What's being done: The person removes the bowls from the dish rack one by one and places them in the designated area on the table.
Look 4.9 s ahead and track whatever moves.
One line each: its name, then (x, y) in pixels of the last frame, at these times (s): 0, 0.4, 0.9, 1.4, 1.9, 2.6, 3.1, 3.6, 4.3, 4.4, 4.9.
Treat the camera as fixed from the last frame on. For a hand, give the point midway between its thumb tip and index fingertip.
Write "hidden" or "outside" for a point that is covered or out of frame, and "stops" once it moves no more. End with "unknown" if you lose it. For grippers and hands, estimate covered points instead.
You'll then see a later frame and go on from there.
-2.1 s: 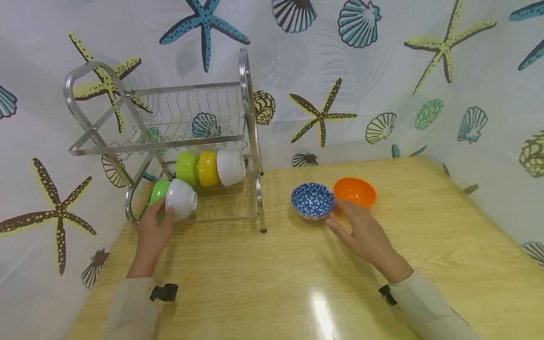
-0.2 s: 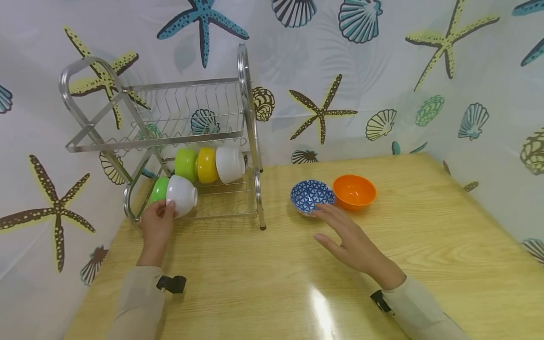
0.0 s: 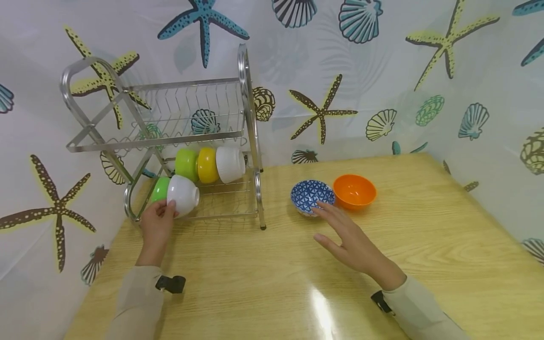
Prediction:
white bowl: (183, 195) (190, 193) (192, 192) (194, 193) (200, 197) (209, 204) (218, 211) (229, 214) (249, 219) (252, 220) (265, 226)
left hand: (180, 199) (185, 197) (188, 198) (189, 200) (193, 208) (202, 214) (209, 221) (226, 230) (244, 241) (247, 242) (260, 246)

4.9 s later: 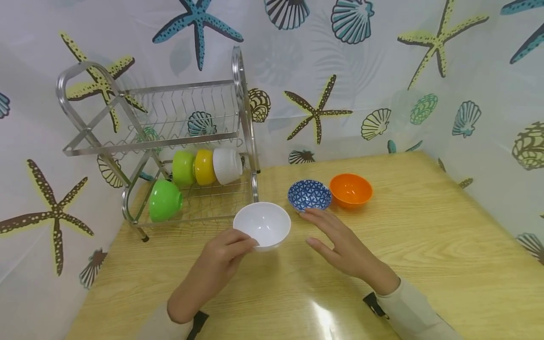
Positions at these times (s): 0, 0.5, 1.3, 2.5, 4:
white bowl: (262, 226) (275, 230) (284, 234) (286, 232) (307, 212)
left hand: (257, 245) (267, 248) (279, 252) (279, 252) (267, 232)
right hand: (305, 225) (301, 229) (294, 242) (297, 253) (314, 233)

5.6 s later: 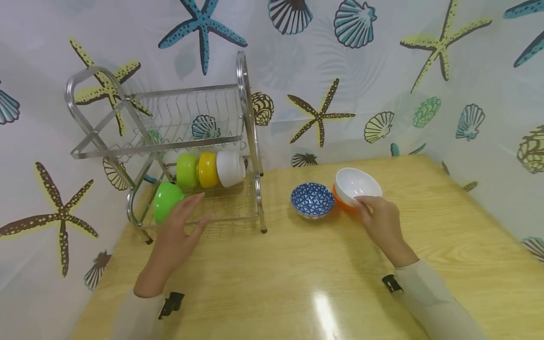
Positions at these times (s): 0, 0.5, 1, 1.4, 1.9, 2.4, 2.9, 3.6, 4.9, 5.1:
bright green bowl: (167, 201) (167, 201) (171, 200) (170, 202) (170, 201) (169, 201) (169, 202) (169, 202) (178, 196) (180, 196)
left hand: (212, 204) (195, 198) (185, 200) (180, 200) (171, 203) (167, 204) (165, 204) (165, 204) (171, 201) (173, 201)
right hand: (352, 200) (351, 198) (349, 198) (348, 199) (346, 202) (344, 203) (343, 197) (343, 199) (342, 204) (341, 204)

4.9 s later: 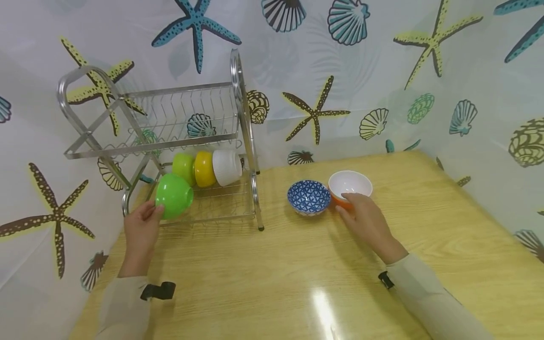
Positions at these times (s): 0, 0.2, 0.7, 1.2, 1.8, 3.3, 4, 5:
bright green bowl: (174, 195) (176, 195) (182, 196) (191, 200) (204, 204) (256, 212) (278, 220) (293, 223)
left hand: (167, 201) (169, 201) (176, 203) (184, 208) (195, 212) (247, 233) (268, 238) (283, 239)
right hand: (338, 200) (337, 201) (332, 203) (329, 203) (329, 203) (324, 205) (318, 209) (301, 235)

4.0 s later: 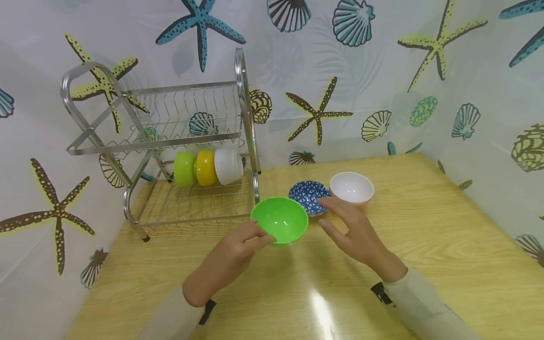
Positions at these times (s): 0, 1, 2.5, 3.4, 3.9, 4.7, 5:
bright green bowl: (280, 220) (295, 223) (297, 219) (307, 213) (323, 200) (342, 190) (348, 183)
left hand: (270, 238) (285, 239) (290, 238) (288, 229) (271, 217) (247, 207) (239, 206)
right hand: (320, 210) (303, 236) (308, 243) (315, 236) (329, 224) (341, 209) (347, 202)

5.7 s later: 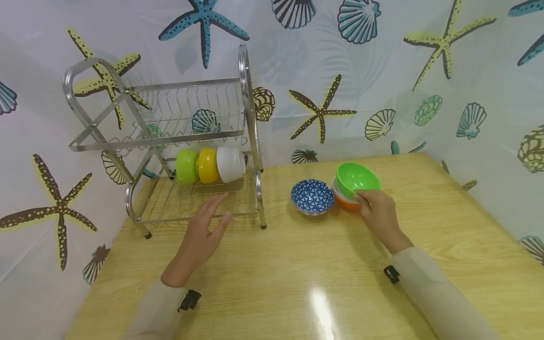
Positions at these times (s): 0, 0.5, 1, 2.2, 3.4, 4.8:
left hand: (233, 202) (229, 199) (231, 196) (231, 184) (221, 153) (228, 164)
right hand: (353, 193) (349, 193) (348, 197) (341, 206) (347, 224) (353, 232)

